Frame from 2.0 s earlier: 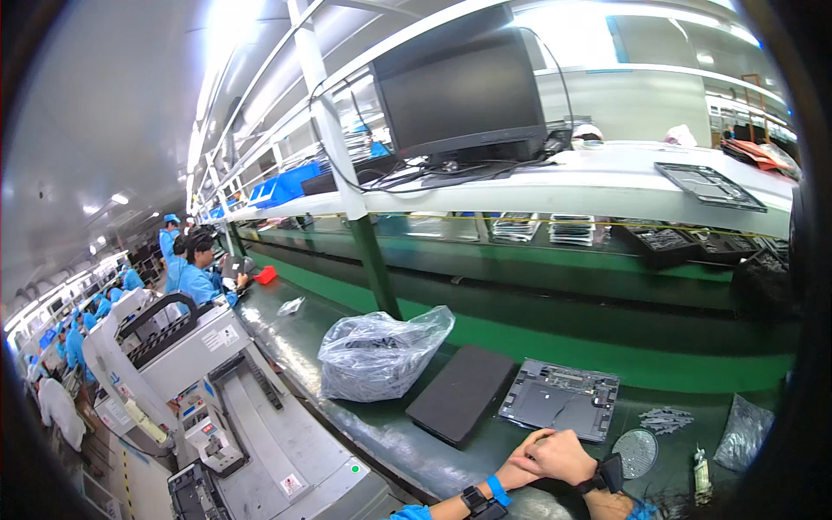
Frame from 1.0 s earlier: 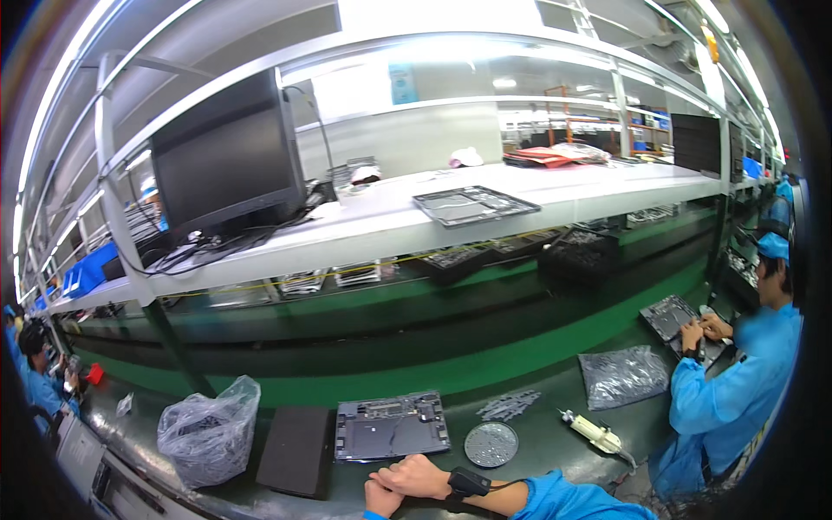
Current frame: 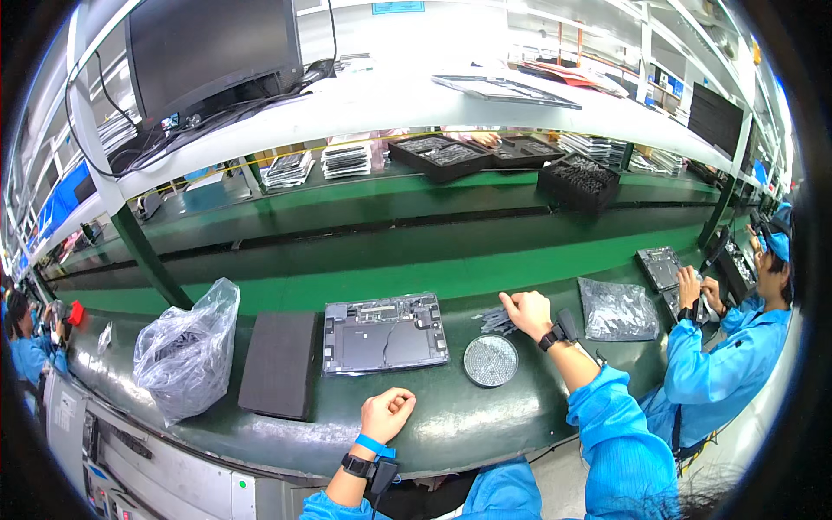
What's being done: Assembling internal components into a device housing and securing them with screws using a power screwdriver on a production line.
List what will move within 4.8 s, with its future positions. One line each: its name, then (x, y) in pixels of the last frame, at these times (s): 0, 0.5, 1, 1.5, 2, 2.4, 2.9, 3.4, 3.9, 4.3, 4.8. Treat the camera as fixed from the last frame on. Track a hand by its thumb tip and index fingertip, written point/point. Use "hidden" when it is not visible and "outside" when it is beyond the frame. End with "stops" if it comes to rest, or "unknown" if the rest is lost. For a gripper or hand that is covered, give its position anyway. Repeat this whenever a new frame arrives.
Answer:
left hand: (414, 400)/(410, 399) (413, 401)/(410, 396) (418, 383)/(414, 384) (421, 384)/(418, 383) (420, 383)/(417, 383) (419, 384)/(416, 384) (418, 391)/(416, 389) (415, 392)/(412, 390) (420, 395)/(417, 390) (402, 398)/(401, 396) (409, 399)/(407, 397)
right hand: (502, 296)/(514, 309) (455, 331)/(466, 334) (388, 443)/(409, 445) (390, 441)/(409, 440) (390, 443)/(410, 441) (389, 444)/(408, 442) (384, 453)/(399, 452) (381, 456)/(396, 455) (382, 458)/(397, 456) (366, 459)/(388, 456) (373, 462)/(399, 457)

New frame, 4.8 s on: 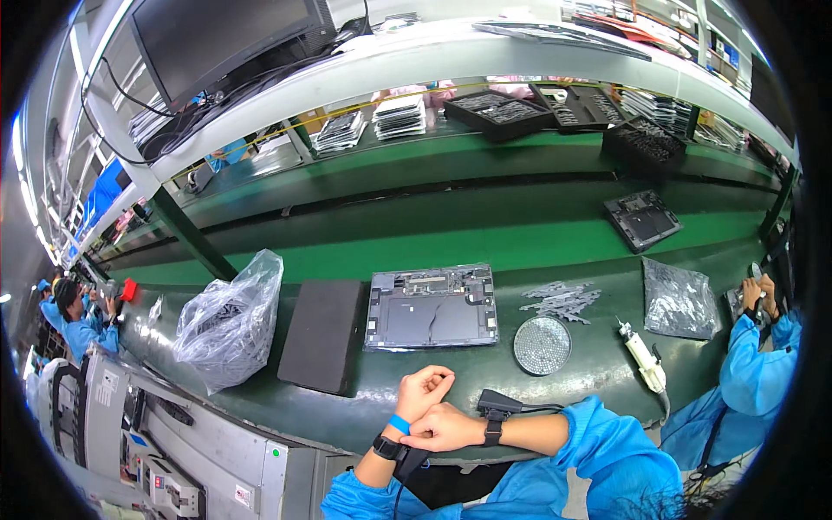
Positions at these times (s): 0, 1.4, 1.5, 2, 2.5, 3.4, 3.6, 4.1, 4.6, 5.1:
open gray device housing: (641, 220) (611, 225) (609, 222) (582, 273) (486, 433) (499, 424) stops
thin gray bracket strip: hidden hidden hidden hidden hidden (567, 321) (575, 319) (501, 368) (523, 432) (522, 390)
left hand: (450, 378)/(449, 375) (441, 390)/(439, 390) (445, 387)/(442, 387) (431, 413)/(438, 406) (419, 476)/(404, 444) (478, 388)/(486, 374) (463, 383)/(471, 373) (505, 372)/(511, 365) (508, 447)/(508, 436) (491, 390)/(495, 390)
right hand: (403, 443)/(431, 439) (632, 227)/(644, 231) (635, 223)/(641, 230) (633, 282)/(627, 277) (537, 439)/(549, 409) (585, 331)/(589, 322) (589, 328)/(590, 324) (520, 389)/(530, 368) (532, 430)/(534, 420) (550, 396)/(555, 396)

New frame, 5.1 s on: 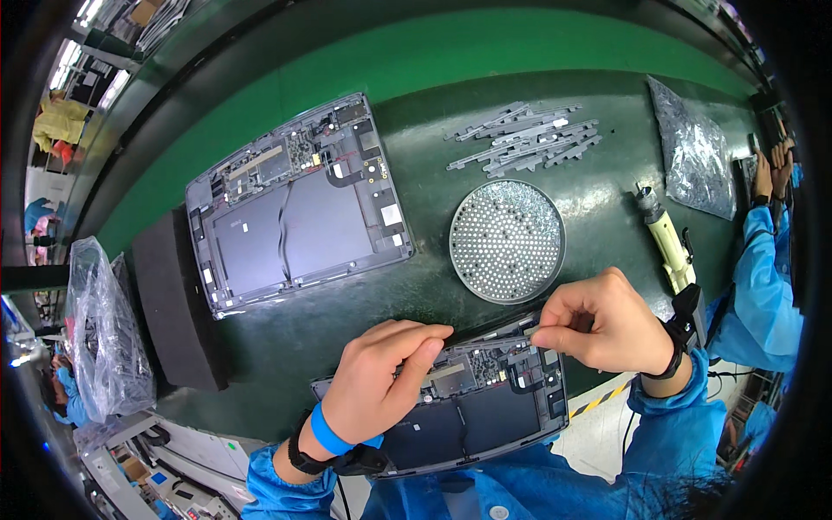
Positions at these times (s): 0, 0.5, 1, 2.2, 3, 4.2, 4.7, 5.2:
open gray device housing: (458, 403) (463, 401) (462, 403) (458, 416) (455, 404) (430, 403) (431, 400) (422, 399)
cream power screwdriver: (668, 243) (668, 243) (668, 243) (678, 250) (717, 191) (637, 331) (629, 332) (641, 400)
thin gray bracket strip: (491, 333) (498, 331) (489, 331) (499, 319) stops
left hand: (434, 346)/(443, 335) (456, 353)/(456, 339) (457, 345)/(456, 343) (466, 336)/(451, 338) (467, 340)/(450, 343) stops
right hand: (541, 339)/(550, 336) (525, 334)/(562, 324) (513, 336)/(536, 317) (719, 327)/(718, 297) (741, 165)/(698, 139) (656, 405)/(586, 258) (663, 419)/(591, 257) (680, 487)/(661, 338)

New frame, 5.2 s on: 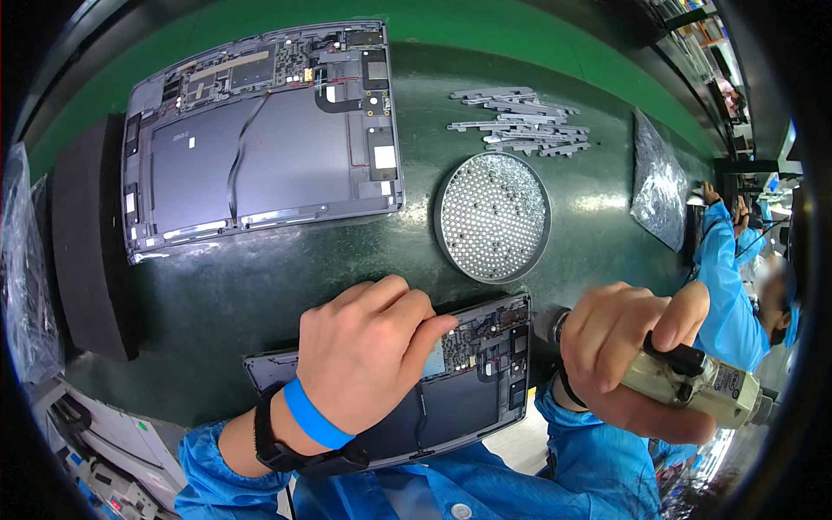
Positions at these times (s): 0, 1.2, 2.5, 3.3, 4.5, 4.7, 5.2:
open gray device housing: (422, 386) (423, 391) (420, 387) (421, 389) (409, 405) (407, 403) (417, 392)
cream power screwdriver: (670, 373) (641, 409) (683, 290) (624, 271) stops
thin gray bracket strip: (477, 303) (480, 307) (473, 308) (476, 305) (434, 321) (436, 319) (463, 312)
left hand: (444, 321)/(420, 324) (447, 321)/(425, 326) (394, 330)/(398, 314) (404, 326)/(413, 316) (411, 333)/(419, 314) (414, 335)/(423, 314) (415, 337)/(425, 321)
right hand: (698, 450)/(677, 321) (622, 461)/(600, 388) (727, 270)/(700, 221) (639, 299)/(626, 274) (467, 330)/(461, 312) (464, 328)/(465, 317) (526, 305)/(535, 297)

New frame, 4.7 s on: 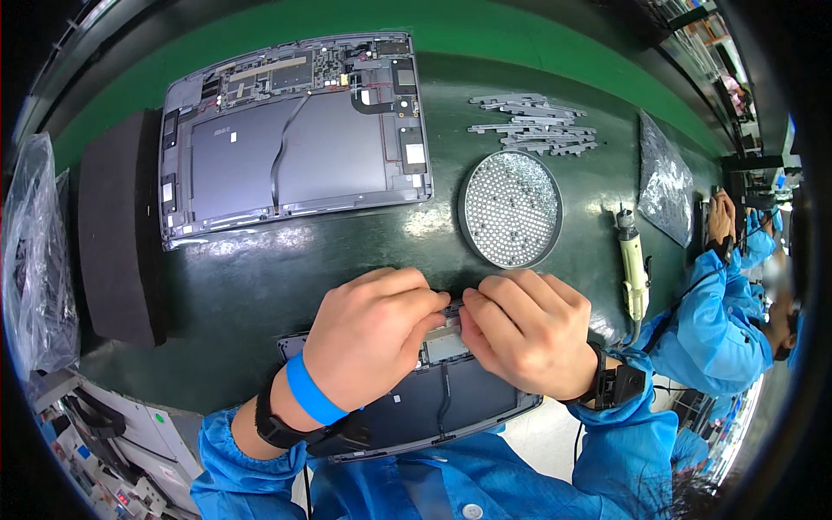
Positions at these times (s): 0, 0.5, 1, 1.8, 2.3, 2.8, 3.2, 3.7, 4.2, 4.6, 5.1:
open gray device housing: (429, 381) (437, 372) (443, 366) (413, 349) (317, 271) (292, 103) (235, 144) stops
thin gray bracket strip: (455, 303) (480, 296) (484, 292) hidden hidden hidden hidden hidden hidden hidden hidden
left hand: (435, 319)/(444, 299) (435, 320)/(445, 305) (416, 330)/(429, 285) (348, 404)/(304, 370) (215, 355)/(178, 298) (285, 339)/(255, 315) (275, 341)/(256, 323) (283, 333)/(271, 324) stops
right hand: (480, 312)/(482, 300) (537, 288)/(545, 280) (529, 349)/(536, 332) (525, 314)/(522, 293) (485, 244)/(474, 175) (424, 97)/(432, 56) (403, 139)/(417, 64) (293, 326)/(289, 330) (295, 321)/(288, 323) (296, 331)/(292, 330) (295, 321)/(289, 323)

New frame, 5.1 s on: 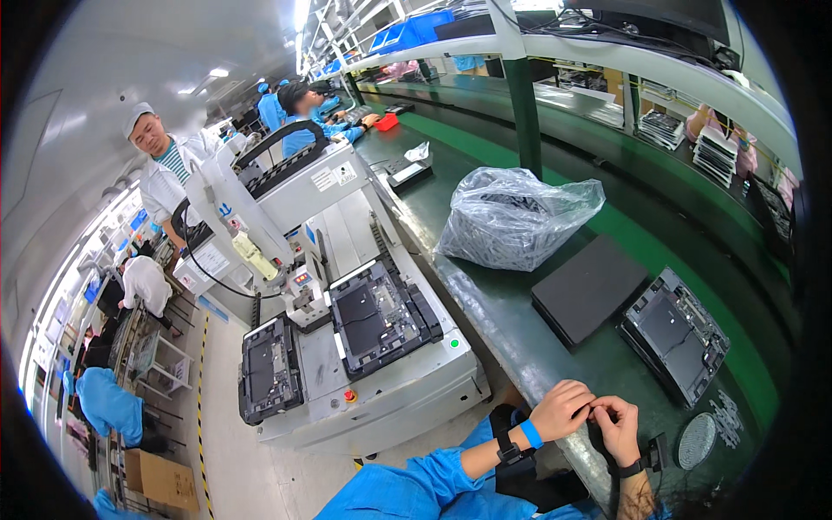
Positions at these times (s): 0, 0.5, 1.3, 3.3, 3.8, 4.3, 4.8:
left hand: (588, 405)/(592, 397) (588, 405)/(591, 398) (589, 405)/(592, 398) (483, 378)/(483, 368) (485, 379)/(486, 369) (465, 373)/(469, 357) (467, 374)/(471, 358)

